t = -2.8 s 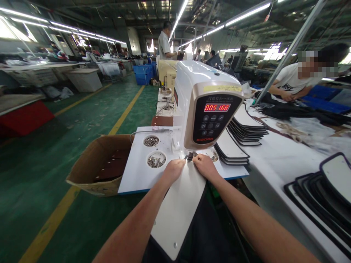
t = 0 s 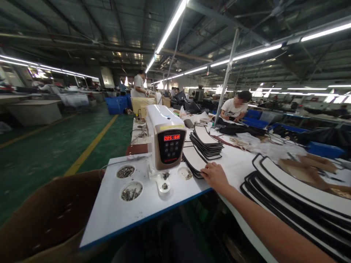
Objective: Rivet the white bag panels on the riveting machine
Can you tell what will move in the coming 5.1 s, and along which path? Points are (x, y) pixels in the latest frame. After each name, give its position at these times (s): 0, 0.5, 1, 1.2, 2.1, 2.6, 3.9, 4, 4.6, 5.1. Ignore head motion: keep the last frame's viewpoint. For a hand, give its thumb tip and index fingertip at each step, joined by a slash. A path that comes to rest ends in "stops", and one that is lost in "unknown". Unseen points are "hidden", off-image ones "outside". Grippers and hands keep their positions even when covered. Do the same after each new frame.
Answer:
white panel with black trim: (195, 159) (227, 170) outside (186, 250) (184, 205) (171, 228) (157, 238) (157, 228) (179, 218) (183, 209)
right hand: (203, 173)/(201, 172) (249, 171)/(249, 164) (185, 215)/(179, 195) (176, 210)/(176, 208) (171, 182)/(175, 189) (177, 191)/(177, 197) (170, 179)/(173, 187) (173, 179)/(176, 189) (178, 205)/(176, 206) (172, 188)/(175, 192)

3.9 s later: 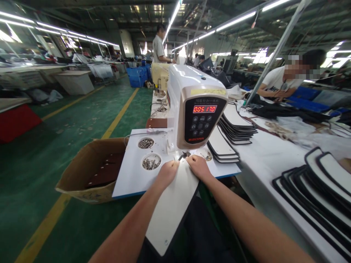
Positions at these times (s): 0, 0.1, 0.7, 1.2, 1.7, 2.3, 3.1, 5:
white panel with black trim: (172, 205) (173, 198) (195, 195) (199, 187) (199, 183) (176, 202) (177, 198) (316, 164)
left hand: (179, 162)/(175, 172) (177, 170)/(173, 178) (185, 189)/(185, 186) (182, 164)/(180, 173) (178, 159)/(177, 168) (175, 177)/(173, 184) (179, 162)/(177, 171) unknown
right hand: (187, 157)/(190, 165) (191, 157)/(193, 167) (195, 184)/(193, 184) (190, 166)/(192, 170) (188, 159)/(192, 167) (196, 180)/(199, 169) (188, 157)/(191, 164) (214, 153)/(216, 152)

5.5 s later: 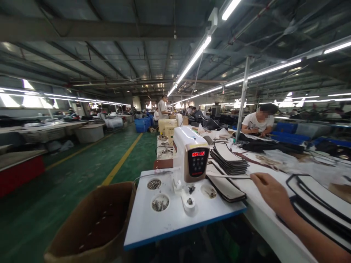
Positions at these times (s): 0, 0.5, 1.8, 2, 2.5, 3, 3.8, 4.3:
white panel with black trim: (230, 177) (227, 248) (211, 216) (211, 217) (197, 239) (191, 245) (189, 246) (191, 230)
right hand: (252, 176)/(252, 176) (230, 222)/(225, 212) (195, 193)/(200, 201) (195, 194)/(201, 202) (206, 207)/(205, 211) (197, 201)/(200, 207) (196, 193)/(201, 201) (206, 199)/(207, 192)

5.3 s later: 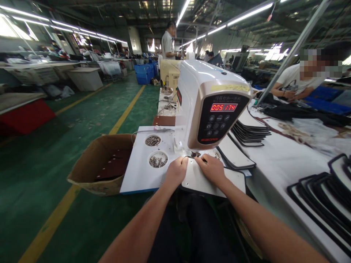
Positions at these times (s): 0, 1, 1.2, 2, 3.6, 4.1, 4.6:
white panel with black trim: (210, 180) (197, 208) (190, 210) (183, 201) (344, 175) stops
white panel with black trim: (234, 153) (234, 153) (234, 153) (234, 153) (231, 148) (233, 145) (265, 234)
left hand: (186, 158)/(186, 167) (191, 181)/(193, 177) (189, 182)/(189, 186) (186, 161)/(183, 170) unknown
right hand: (196, 158)/(201, 164) (199, 178)/(195, 172) (203, 176)/(201, 176) (196, 157)/(200, 165) (253, 160)/(251, 173) (252, 154)/(250, 156) (304, 189)/(287, 178)

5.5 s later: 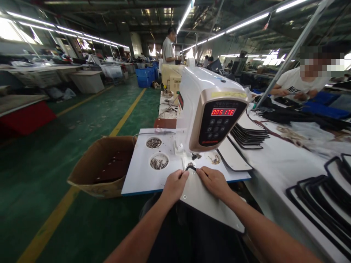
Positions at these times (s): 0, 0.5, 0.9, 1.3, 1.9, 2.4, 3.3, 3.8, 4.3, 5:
white panel with black trim: (207, 200) (207, 189) (199, 202) (185, 203) (182, 201) (186, 193) (209, 189) (205, 189) (181, 204) (183, 202)
left hand: (188, 171)/(187, 180) (186, 162)/(183, 172) (181, 171)/(181, 178) (191, 177)/(189, 184) (187, 164)/(184, 173) (175, 189)/(174, 190) (188, 163)/(186, 173) (187, 160)/(183, 170) (185, 176)/(186, 181) (188, 164)/(185, 172)
right hand: (198, 170)/(202, 178) (196, 160)/(202, 169) (203, 164)/(205, 177) (201, 174)/(201, 175) (197, 159)/(201, 168) (214, 163)/(214, 165) (199, 165)/(201, 170) (198, 161)/(203, 170) (205, 180)/(207, 172) (197, 159)/(201, 168)

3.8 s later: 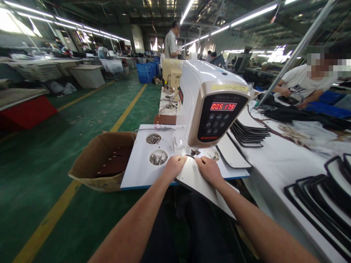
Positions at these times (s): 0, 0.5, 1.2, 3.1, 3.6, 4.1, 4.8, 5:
white panel with black trim: (203, 186) (179, 200) (181, 197) outside stops
white panel with black trim: (231, 153) (231, 153) (231, 153) (227, 146) (233, 144) (284, 209) (214, 221) (207, 193)
left hand: (186, 157)/(182, 167) (183, 172)/(184, 177) (186, 161)/(184, 168) unknown
right hand: (197, 157)/(201, 167) (204, 177)/(206, 169) (196, 156)/(200, 165) (228, 164)/(229, 157) (256, 153)/(253, 153) outside/(350, 152) (206, 183)/(205, 188) (199, 165)/(200, 170)

